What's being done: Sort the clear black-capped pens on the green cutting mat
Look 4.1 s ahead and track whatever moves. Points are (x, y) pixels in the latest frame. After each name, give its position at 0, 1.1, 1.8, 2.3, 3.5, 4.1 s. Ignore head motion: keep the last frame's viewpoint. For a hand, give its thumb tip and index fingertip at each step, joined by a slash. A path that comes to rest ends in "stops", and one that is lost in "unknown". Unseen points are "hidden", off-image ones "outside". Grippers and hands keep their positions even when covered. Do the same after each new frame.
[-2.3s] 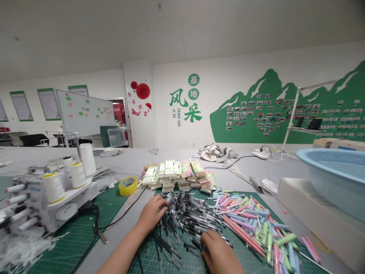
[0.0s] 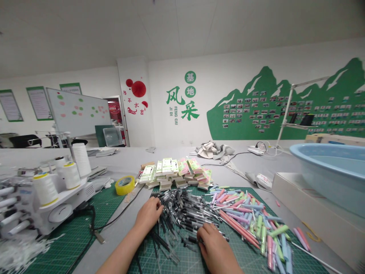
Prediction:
left hand: (162, 207)/(160, 209) (168, 223)/(172, 225) (170, 223)/(175, 225) (177, 217)/(181, 218) (172, 203)/(174, 194) (172, 216)/(175, 217)
right hand: (205, 240)/(198, 241) (206, 238)/(201, 240) (206, 237)/(200, 241) (208, 234)/(203, 234) (199, 232)/(196, 226) (198, 230)/(197, 228)

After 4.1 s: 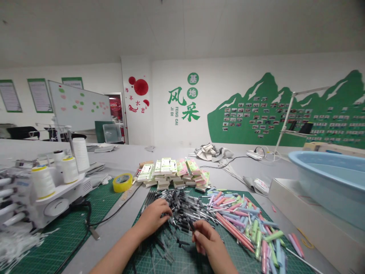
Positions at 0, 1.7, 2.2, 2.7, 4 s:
left hand: (170, 215)/(173, 216) (169, 209)/(173, 208) (169, 204)/(172, 205) (166, 201)/(170, 202) (153, 221)/(157, 219)

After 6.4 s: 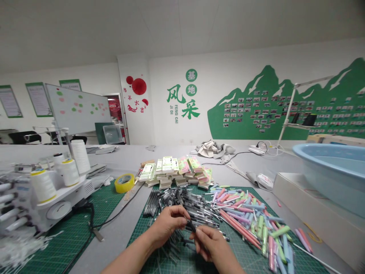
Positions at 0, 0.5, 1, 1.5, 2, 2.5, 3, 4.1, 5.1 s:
clear black-capped pen: (192, 227) (191, 227) (194, 225) (191, 220) (151, 202) (152, 204) hidden hidden hidden
left hand: (189, 224)/(190, 219) (188, 224)/(189, 221) (193, 229)/(195, 224) (191, 221)/(195, 218) (150, 197)/(149, 195) (151, 201)/(151, 198) (152, 199)/(152, 196) (150, 196)/(150, 196) (148, 198)/(149, 197)
right hand: (195, 229)/(195, 238) (194, 232)/(195, 240) (194, 232)/(195, 238) (190, 234)/(188, 245) (193, 239)/(190, 245) (194, 240)/(190, 244) (194, 240)/(191, 244) (193, 252)/(189, 249) (200, 263)/(194, 259)

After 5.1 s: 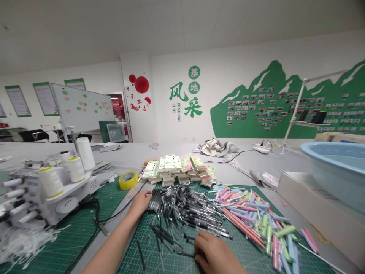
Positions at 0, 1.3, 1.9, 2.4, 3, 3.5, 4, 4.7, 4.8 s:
clear black-capped pen: hidden (196, 221) (173, 202) (170, 198) (168, 198) (171, 196) (208, 227) (211, 227) (211, 226)
left hand: (151, 195)/(152, 194) (195, 220)/(200, 219) (176, 194)/(179, 199) (172, 192)/(175, 196) (170, 191)/(173, 194) (173, 192)/(176, 195) (191, 219)/(195, 219) (200, 227)/(202, 227) (198, 227)/(202, 226)
right hand: (203, 260)/(197, 256) (204, 229)/(201, 230) (211, 232)/(204, 231) (211, 229)/(207, 230) (207, 230)/(204, 231) (205, 231)/(203, 233) (206, 221)/(207, 223) (208, 218)/(205, 213) (208, 218)/(205, 213)

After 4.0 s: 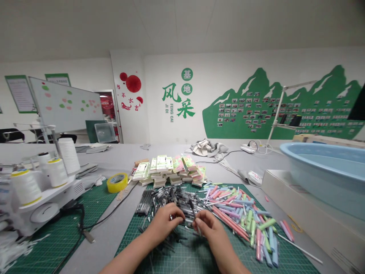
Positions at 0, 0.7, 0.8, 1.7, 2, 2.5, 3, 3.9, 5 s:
clear black-capped pen: (198, 225) (201, 225) (201, 225) (188, 219) (187, 217) (187, 218) (187, 219) (187, 221) (186, 224)
left hand: (182, 219)/(185, 219) (191, 227)/(193, 226) (189, 226)/(192, 225) (178, 202)/(179, 199) (180, 206)/(181, 203) (180, 207)/(183, 204) (181, 208)/(184, 207) (182, 209)/(184, 209) (180, 207)/(181, 206)
right hand: (196, 220)/(197, 222) (198, 217)/(196, 212) (198, 217)/(195, 212) (194, 229)/(191, 225) (193, 229)/(191, 226) (189, 229)/(192, 226) (190, 228)/(192, 229) (191, 225)/(191, 233) (189, 225)/(185, 233)

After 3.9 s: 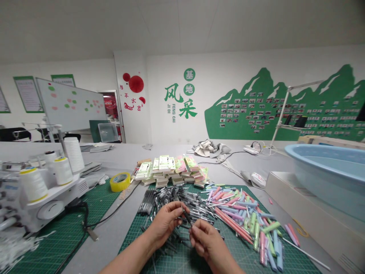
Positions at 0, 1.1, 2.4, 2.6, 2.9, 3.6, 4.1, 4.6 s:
clear black-capped pen: (189, 221) (189, 224) (148, 202) (148, 204) hidden hidden hidden hidden
left hand: (184, 209)/(187, 210) (182, 207)/(184, 207) (147, 195)/(145, 196) (148, 196)/(146, 197) (147, 195)/(146, 196) (173, 225)/(176, 223) (180, 228)/(182, 225) (182, 224)/(182, 224)
right hand: (193, 226)/(193, 234) (191, 226)/(188, 234) (194, 225)/(194, 221) (195, 223)/(195, 219) (198, 222)/(197, 218) (204, 231)/(197, 229) (204, 227)/(197, 225) (204, 228)/(199, 222)

